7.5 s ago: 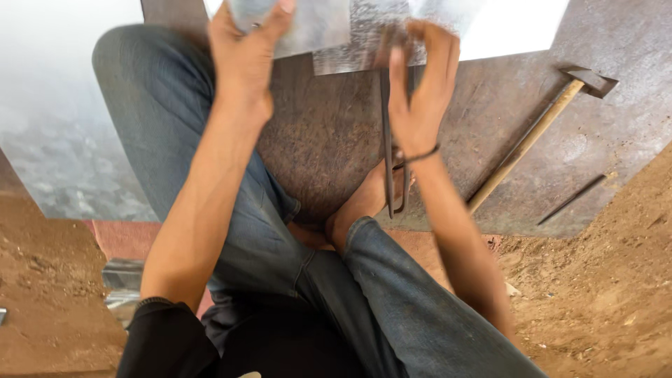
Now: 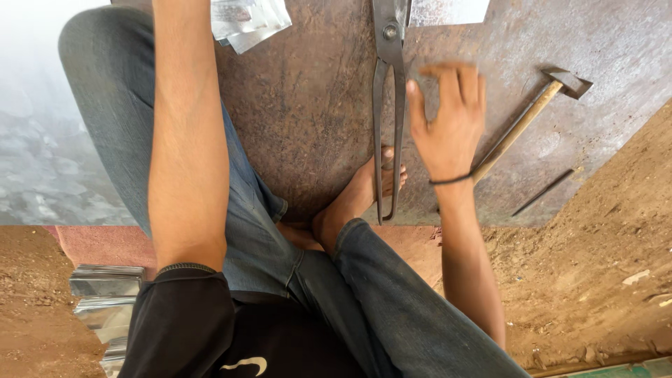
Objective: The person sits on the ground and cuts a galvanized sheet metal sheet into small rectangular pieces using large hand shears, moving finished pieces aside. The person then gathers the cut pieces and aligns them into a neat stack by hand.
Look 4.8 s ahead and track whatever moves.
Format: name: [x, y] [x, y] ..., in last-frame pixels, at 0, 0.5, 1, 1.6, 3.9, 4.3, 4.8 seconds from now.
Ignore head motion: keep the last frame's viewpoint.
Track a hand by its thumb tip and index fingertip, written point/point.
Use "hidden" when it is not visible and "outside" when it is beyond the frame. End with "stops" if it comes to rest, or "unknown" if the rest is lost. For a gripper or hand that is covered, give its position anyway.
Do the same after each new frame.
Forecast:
large iron hand shears: [390, 37] [390, 37] [390, 37] [390, 37] [387, 65] [388, 46] [371, 25]
dimpled rectangular metal template: hidden hidden outside [413, 51] hidden outside outside
small galvanized metal piece: hidden hidden outside [445, 60] hidden [381, 1] outside

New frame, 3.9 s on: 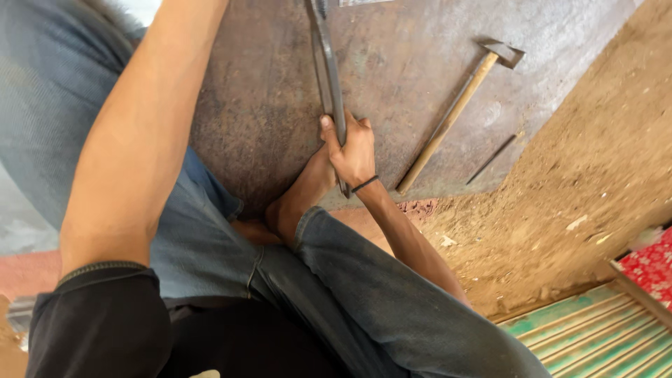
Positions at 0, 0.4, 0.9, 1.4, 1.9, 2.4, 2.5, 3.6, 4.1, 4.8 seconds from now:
large iron hand shears: [324, 44] [322, 23] [299, 2] outside stops
dimpled rectangular metal template: hidden outside outside outside outside outside outside [343, 20] [275, 42] [283, 47]
small galvanized metal piece: hidden hidden outside outside outside outside outside [355, 25] [283, 40] [289, 46]
right hand: [325, 120]/[329, 121] [330, 122]/[322, 122] [311, 129]/[341, 107] outside outside outside outside [383, 69]/[396, 41] outside [606, 298]/outside

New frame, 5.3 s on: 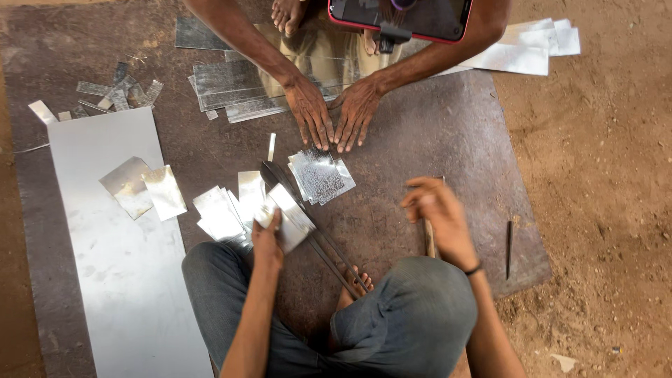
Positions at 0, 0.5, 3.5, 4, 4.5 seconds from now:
large iron hand shears: [310, 233] [301, 220] [284, 213] [268, 208] [268, 208]
dimpled rectangular metal template: [281, 218] [265, 196] [271, 194] hidden hidden
small galvanized metal piece: [288, 215] [272, 192] [280, 192] [228, 203] [171, 215]
left hand: [278, 213]/[268, 207] [261, 188]/[253, 182] [272, 178]/[265, 180] unknown
right hand: [426, 201]/[413, 190] [358, 301]/[378, 293] [334, 270]/[347, 266] [326, 202]/[340, 183] [350, 178]/[355, 169]

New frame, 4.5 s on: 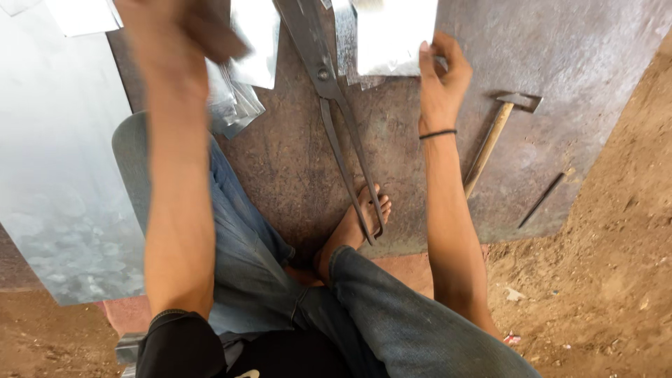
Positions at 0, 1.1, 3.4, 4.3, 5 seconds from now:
large iron hand shears: [326, 81] [326, 81] [335, 124] [329, 119] [323, 113]
dimpled rectangular metal template: hidden [360, 85] hidden [280, 40] [240, 39]
small galvanized metal piece: [396, 34] [390, 85] hidden [300, 37] [186, 21]
right hand: [421, 48]/[433, 31] [362, 139]/[424, 87] [353, 174]/[358, 178] [349, 167]/[361, 173] [337, 175]/[358, 172]

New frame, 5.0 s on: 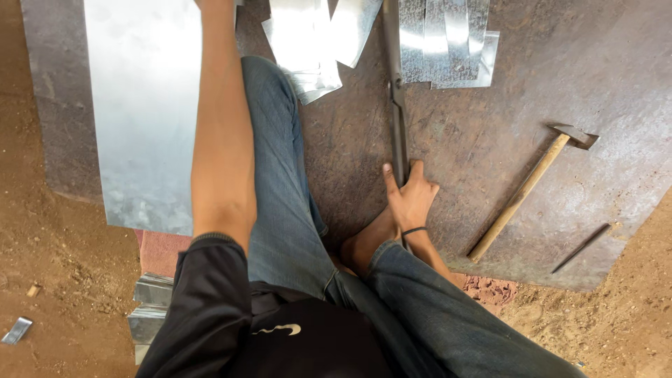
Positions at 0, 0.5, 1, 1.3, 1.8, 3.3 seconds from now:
dimpled rectangular metal template: [341, 17] [317, 7] [347, 9] [407, 59] [417, 75] outside
small galvanized metal piece: [454, 42] [454, 42] [478, 34] [497, 72] [483, 52] outside
right hand: [386, 166]/[405, 170] [439, 116]/[462, 106] [488, 80]/[498, 72] [521, 108]/[518, 108] [502, 98]/[492, 98] [388, 155]/[430, 126]

